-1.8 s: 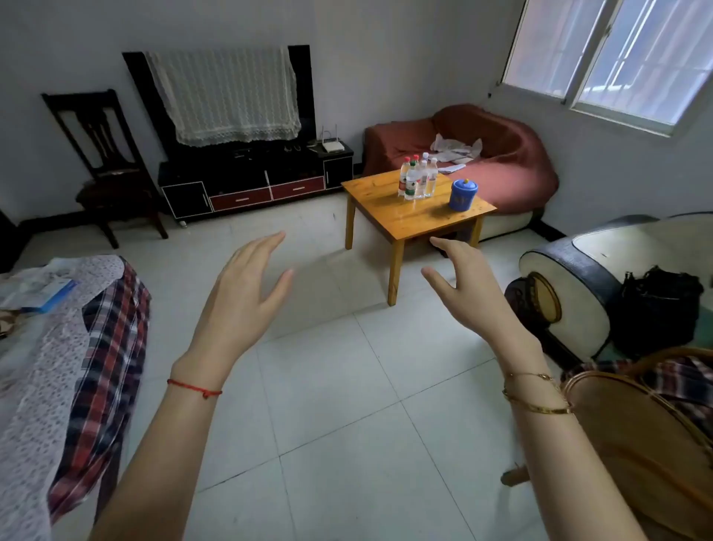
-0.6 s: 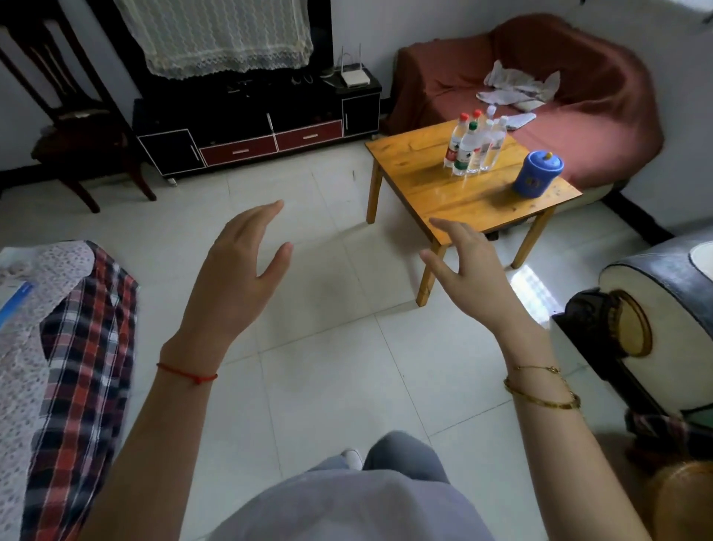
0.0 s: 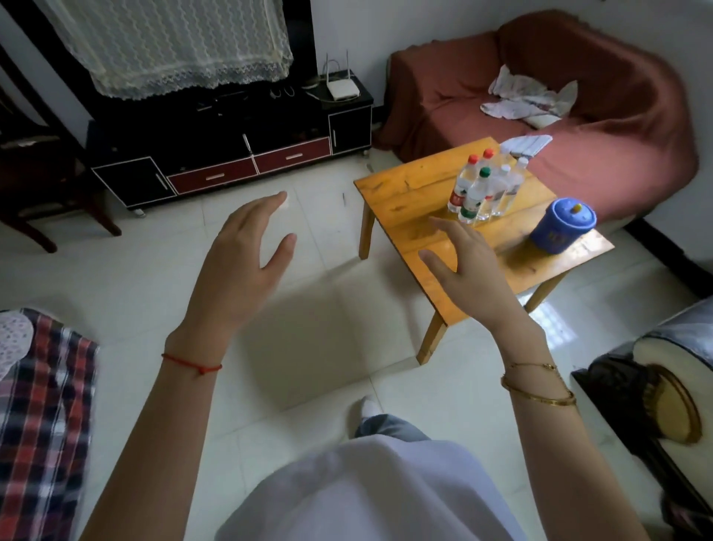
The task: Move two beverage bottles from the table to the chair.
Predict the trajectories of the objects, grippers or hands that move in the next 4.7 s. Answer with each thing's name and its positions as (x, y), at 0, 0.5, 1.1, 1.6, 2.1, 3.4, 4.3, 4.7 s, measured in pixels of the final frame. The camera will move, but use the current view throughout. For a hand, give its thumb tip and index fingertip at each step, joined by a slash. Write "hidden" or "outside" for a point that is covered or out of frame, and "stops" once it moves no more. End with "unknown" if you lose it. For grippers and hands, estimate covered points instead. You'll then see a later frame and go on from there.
red-capped bottle with red label: (462, 185) (462, 185) (462, 185) (462, 185) (462, 185) (446, 178) (343, 148) (257, 138)
green-capped bottle: (475, 196) (475, 196) (475, 196) (475, 196) (475, 196) (457, 193) (365, 154) (281, 138)
left hand: (291, 235)/(282, 192) (349, 111)/(347, 85) (395, 51)/(407, 36) (436, 78)/(451, 64) (464, 130)/(477, 122) (447, 152)/(456, 149) (337, 121)/(342, 112) (244, 110)/(245, 101)
right hand: (422, 248)/(431, 218) (436, 137)/(446, 120) (443, 95)/(460, 88) (471, 123)/(491, 119) (483, 149)/(498, 148) (463, 164)/(467, 164) (360, 120)/(363, 116) (268, 106)/(269, 103)

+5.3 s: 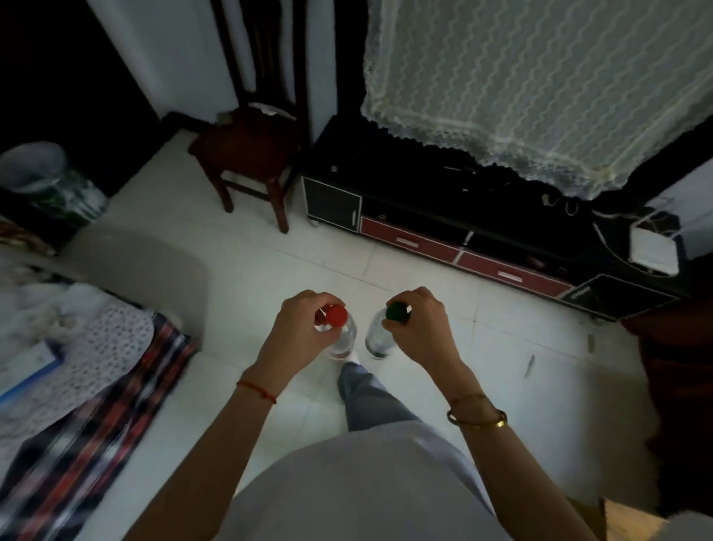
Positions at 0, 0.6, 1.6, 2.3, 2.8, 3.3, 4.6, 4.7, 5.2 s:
red-capped bottle with red label: (340, 331) (220, 172) (159, 62) (208, 43) (238, 61) (247, 84) (249, 93) stops
green-capped bottle: (383, 331) (257, 174) (191, 71) (232, 52) (253, 70) (261, 91) (264, 102) stops
left hand: (344, 330)/(341, 303) (212, 156)/(207, 142) (145, 36)/(145, 25) (199, 19)/(200, 13) (232, 39)/(233, 36) (241, 64)/(244, 60) (224, 37)/(230, 31) (220, 25)/(226, 18) outside
right hand: (389, 317)/(390, 304) (248, 148)/(246, 141) (173, 36)/(176, 29) (217, 20)/(222, 17) (242, 40)/(245, 40) (250, 62)/(255, 61) (246, 38)/(257, 34) (243, 27)/(254, 23) outside

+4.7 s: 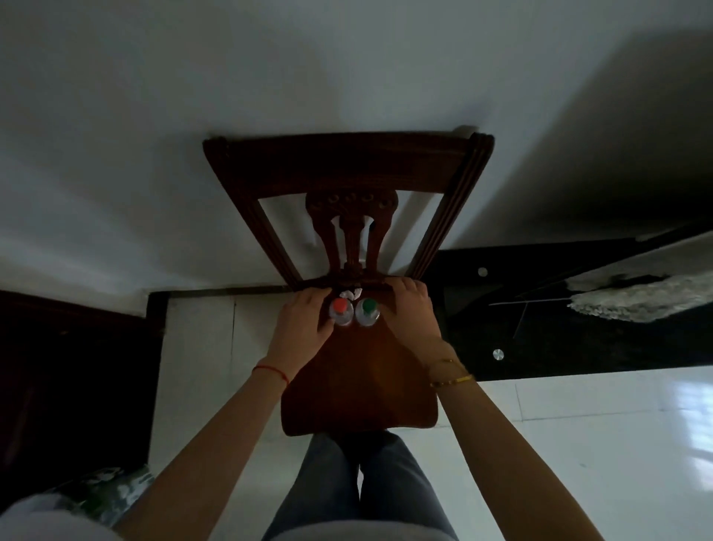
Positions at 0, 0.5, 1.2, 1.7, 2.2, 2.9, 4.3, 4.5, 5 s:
left hand: (334, 318)/(328, 288) (337, 364)/(332, 321) (377, 404)/(380, 349) outside outside outside unknown
right hand: (381, 305)/(386, 277) (424, 347)/(437, 304) (480, 416)/(507, 367) outside outside outside unknown

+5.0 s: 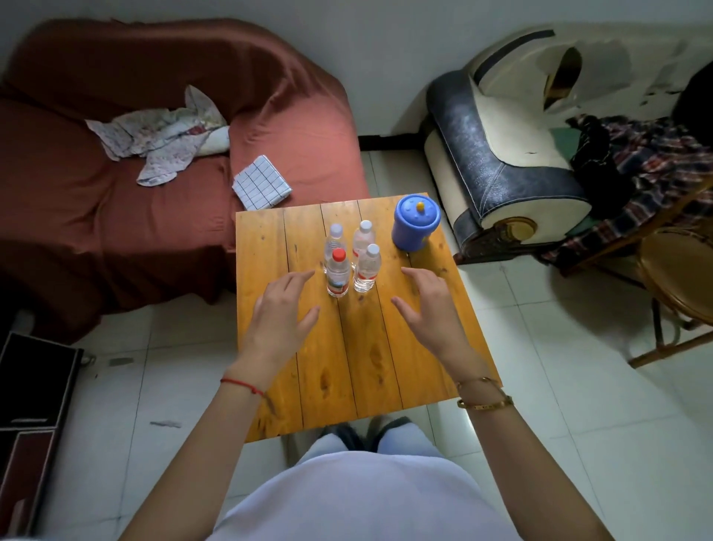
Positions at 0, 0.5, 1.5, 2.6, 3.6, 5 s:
red-capped bottle with dark picture label: (338, 273) (338, 273) (340, 272) (330, 336) outside hidden
white-capped bottle with red label: (367, 269) (367, 269) (363, 270) (374, 316) outside hidden
left hand: (318, 306)/(310, 267) (325, 273)/(318, 243) (342, 256)/(341, 246) (348, 325)/(334, 309) outside unknown
right hand: (392, 297)/(403, 266) (377, 263)/(384, 240) (369, 253)/(368, 243) (382, 300)/(377, 287) outside unknown

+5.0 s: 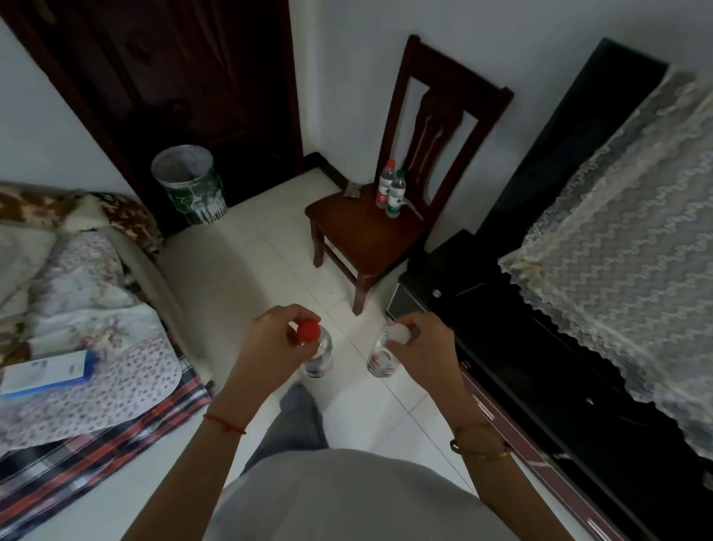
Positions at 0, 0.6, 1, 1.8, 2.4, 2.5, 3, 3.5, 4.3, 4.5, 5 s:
red-capped bottle with dark picture label: (315, 347) (295, 188) (315, 154) (369, 147) (375, 171) (374, 174) (377, 182) stops
white-capped bottle with red label: (388, 350) (335, 207) (348, 177) (384, 160) (384, 180) (384, 183) stops
left hand: (316, 339)/(317, 321) (291, 172)/(296, 160) (315, 136)/(320, 123) (371, 133)/(376, 127) (378, 156)/(382, 153) (379, 160)/(381, 156) (384, 167)/(385, 166) (379, 159)/(385, 157) (371, 94)/(382, 87) (370, 87)/(382, 78) (394, 91)/(412, 84)
right hand: (391, 342)/(394, 330) (337, 195)/(342, 188) (349, 161)/(354, 153) (383, 145)/(391, 144) (385, 167)/(390, 166) (385, 170)/(390, 169) (388, 179)/(393, 176) (388, 171)/(397, 172) (398, 114)/(414, 110) (398, 114)/(415, 109) (405, 127)/(429, 128)

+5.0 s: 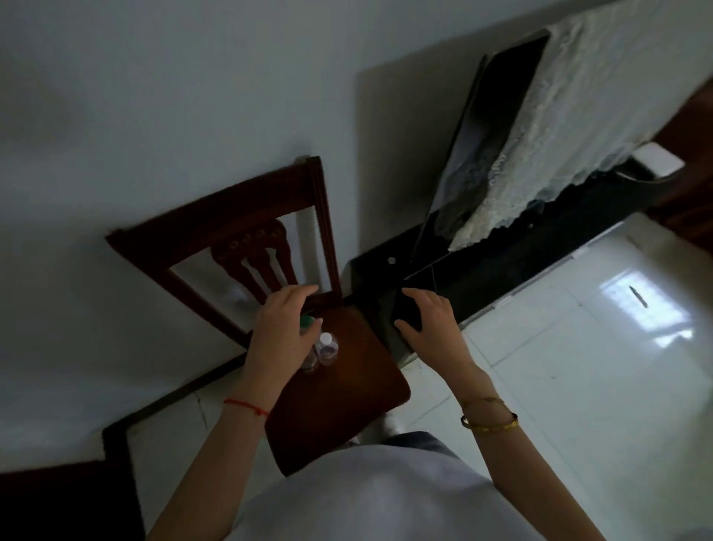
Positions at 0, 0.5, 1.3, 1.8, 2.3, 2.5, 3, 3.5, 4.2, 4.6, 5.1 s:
left hand: (319, 318)/(315, 285) (516, 345)/(523, 312) outside outside outside outside outside outside outside outside outside
right hand: (397, 319)/(405, 286) (602, 396)/(624, 368) outside outside outside outside outside outside outside outside outside

